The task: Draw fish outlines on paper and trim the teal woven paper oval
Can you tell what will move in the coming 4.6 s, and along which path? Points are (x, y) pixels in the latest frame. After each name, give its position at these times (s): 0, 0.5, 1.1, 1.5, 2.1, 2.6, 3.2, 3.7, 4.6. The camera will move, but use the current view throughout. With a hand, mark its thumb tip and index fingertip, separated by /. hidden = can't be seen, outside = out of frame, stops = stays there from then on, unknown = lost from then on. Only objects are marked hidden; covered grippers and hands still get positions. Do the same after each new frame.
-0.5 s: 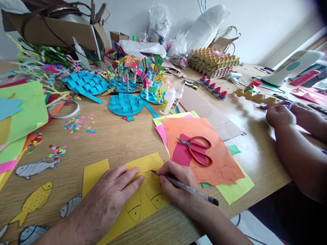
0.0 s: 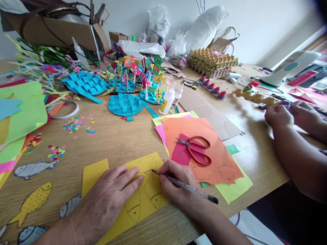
black gel pen: (185, 186) (187, 185) (176, 165) (171, 170) stops
right hand: (164, 176)/(161, 179) (165, 176)/(162, 179) (156, 163)/(153, 164) (152, 166)/(149, 167) (151, 166)/(148, 168) (152, 166)/(149, 167) (152, 165)/(149, 167) stops

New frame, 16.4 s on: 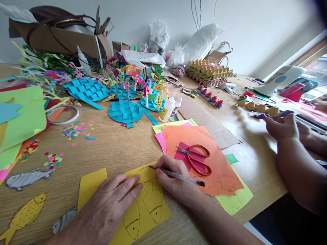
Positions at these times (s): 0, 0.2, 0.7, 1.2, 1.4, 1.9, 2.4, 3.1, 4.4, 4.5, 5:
black gel pen: (177, 176) (178, 174) (179, 174) (183, 188) (172, 180) (168, 183) (168, 184) (172, 186) (172, 185) (172, 185) (169, 183)
left hand: (120, 196)/(142, 187) (120, 196)/(142, 187) (119, 194)/(142, 187) (119, 195)/(141, 188) (117, 192)/(136, 191) (120, 189)/(135, 196) (121, 190)/(135, 196) (120, 189)/(135, 194) (118, 190)/(135, 194) (118, 191)/(135, 194) (118, 191)/(134, 196)
right hand: (160, 171)/(157, 173) (161, 171)/(159, 172) (161, 170)/(160, 171) (158, 179)/(157, 182) (153, 177)/(150, 179) (151, 180)/(148, 182) (151, 180)/(147, 181) (155, 186)/(153, 189) (155, 184)/(154, 188) (155, 185)/(155, 189) (151, 180)/(149, 182)

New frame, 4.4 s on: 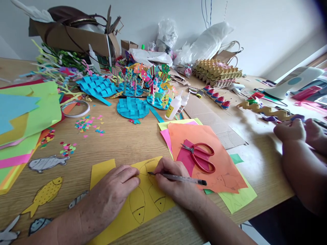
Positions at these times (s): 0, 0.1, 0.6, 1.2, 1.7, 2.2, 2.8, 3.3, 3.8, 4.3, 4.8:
right hand: (160, 176)/(160, 179) (161, 177)/(160, 180) (156, 172)/(155, 174) (161, 176)/(160, 179) (160, 177)/(161, 180) (157, 172)/(155, 174) (160, 175)/(159, 179) (158, 175)/(157, 178) stops

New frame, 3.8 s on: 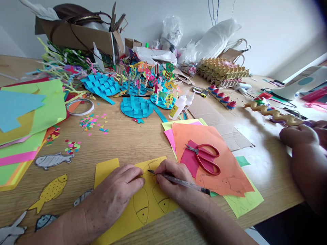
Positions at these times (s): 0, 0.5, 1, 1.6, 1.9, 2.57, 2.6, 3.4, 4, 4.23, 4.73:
black gel pen: (179, 181) (179, 182) (179, 181) (179, 181) (178, 181) (179, 181) (179, 180) (180, 180) (192, 176) (200, 187) (168, 161)
left hand: (133, 179)/(146, 184) (133, 179)/(147, 184) (133, 179)/(146, 184) (132, 179)/(146, 184) (134, 180)/(146, 184) (132, 180)/(146, 184) (132, 180)/(146, 184) (132, 180)/(146, 185) (118, 186)/(141, 184) (100, 213)/(119, 201) outside/(75, 208)
right hand: (161, 176)/(159, 179) (161, 176)/(159, 180) (161, 176)/(159, 179) (160, 176)/(159, 179) (161, 176)/(159, 179) (161, 176)/(159, 179) (161, 176)/(159, 179) (161, 175)/(160, 178) (170, 165)/(165, 162) (174, 170)/(168, 173) (165, 168)/(155, 157)

